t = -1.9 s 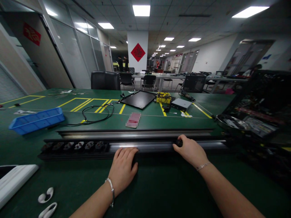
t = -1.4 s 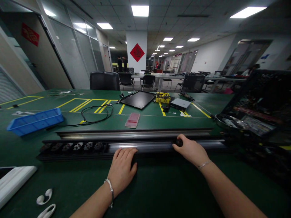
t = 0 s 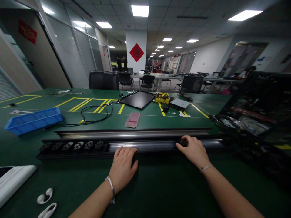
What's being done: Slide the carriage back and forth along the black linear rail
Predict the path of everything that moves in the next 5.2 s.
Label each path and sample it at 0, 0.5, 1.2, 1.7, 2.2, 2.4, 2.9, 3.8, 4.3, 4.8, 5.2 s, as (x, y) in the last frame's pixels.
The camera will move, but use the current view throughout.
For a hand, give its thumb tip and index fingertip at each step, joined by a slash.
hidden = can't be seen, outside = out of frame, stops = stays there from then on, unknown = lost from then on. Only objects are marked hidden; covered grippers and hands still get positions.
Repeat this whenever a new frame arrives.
black carriage block: (184, 143) (186, 147) (188, 146) (190, 146) (192, 146) (193, 146) (195, 146) (197, 145) (201, 145) (205, 145) (209, 145)
right hand: (178, 143)/(182, 140) (181, 146)/(183, 141) (184, 146)/(186, 141) (186, 146)/(187, 141) (188, 145)/(189, 141) (188, 145)/(189, 141) (190, 145)/(191, 140) (192, 145)/(193, 141) (195, 145)/(196, 140) (199, 145)/(200, 141) (202, 145)/(203, 141)

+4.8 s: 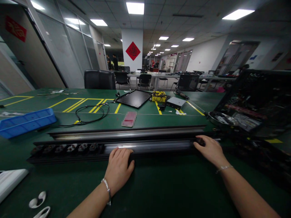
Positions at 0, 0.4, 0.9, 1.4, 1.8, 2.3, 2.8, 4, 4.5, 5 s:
black carriage block: (201, 142) (205, 141) (211, 142) (213, 142) (213, 141) hidden hidden (231, 142) (237, 143) (245, 142)
right hand: (195, 142)/(196, 138) (197, 142)/(199, 138) (201, 142)/(207, 137) stops

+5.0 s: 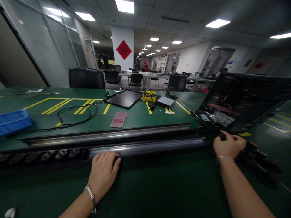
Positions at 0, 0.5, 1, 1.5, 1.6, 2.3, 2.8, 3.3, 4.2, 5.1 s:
black carriage block: (222, 136) (201, 133) hidden hidden hidden hidden hidden hidden hidden hidden
black carriage block: (75, 153) (75, 153) (81, 152) (86, 152) (86, 152) (89, 151) (95, 151) (107, 150) (116, 149) (122, 148)
left hand: (119, 158)/(119, 159) (119, 159)/(120, 155) (85, 153)/(82, 145) (83, 154)/(83, 145) (83, 154)/(82, 144) (93, 154)/(84, 143) (98, 163)/(91, 145) (109, 163)/(103, 146) (112, 162)/(111, 146) (115, 163)/(118, 149)
right hand: (220, 135)/(223, 132) (198, 132)/(201, 126) (162, 143)/(158, 138) stops

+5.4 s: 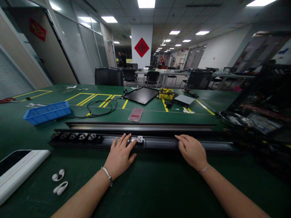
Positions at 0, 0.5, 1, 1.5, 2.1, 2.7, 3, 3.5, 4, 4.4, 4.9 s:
black carriage block: (140, 140) (143, 140) (144, 141) (145, 141) (148, 141) (148, 140) (151, 140) (154, 140) (155, 140) stops

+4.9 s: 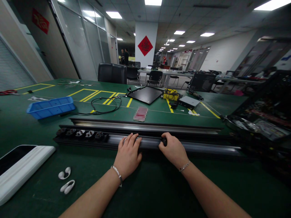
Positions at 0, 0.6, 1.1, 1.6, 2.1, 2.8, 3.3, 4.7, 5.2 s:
black carriage block: (164, 142) (165, 142) (165, 142) (166, 141) (168, 141) (172, 142) (173, 142) (177, 143) (179, 144)
right hand: (162, 142)/(162, 138) (163, 142)/(162, 137) (164, 142)/(163, 137) (164, 142)/(164, 138) (166, 142)/(165, 137) (168, 143)/(174, 142) (169, 143)/(173, 141) (173, 144)/(175, 139) (175, 144)/(177, 138)

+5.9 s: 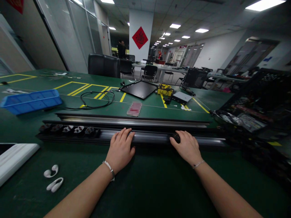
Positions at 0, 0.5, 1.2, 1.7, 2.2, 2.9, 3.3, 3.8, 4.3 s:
black carriage block: (176, 137) (180, 138) (181, 138) (182, 138) (183, 138) (185, 138) (186, 137) stops
right hand: (172, 137)/(175, 132) (175, 137)/(178, 131) (176, 138)/(180, 131) (178, 138)/(181, 131) (180, 138)/(181, 131) (181, 138)/(182, 131) (182, 138)/(184, 131) stops

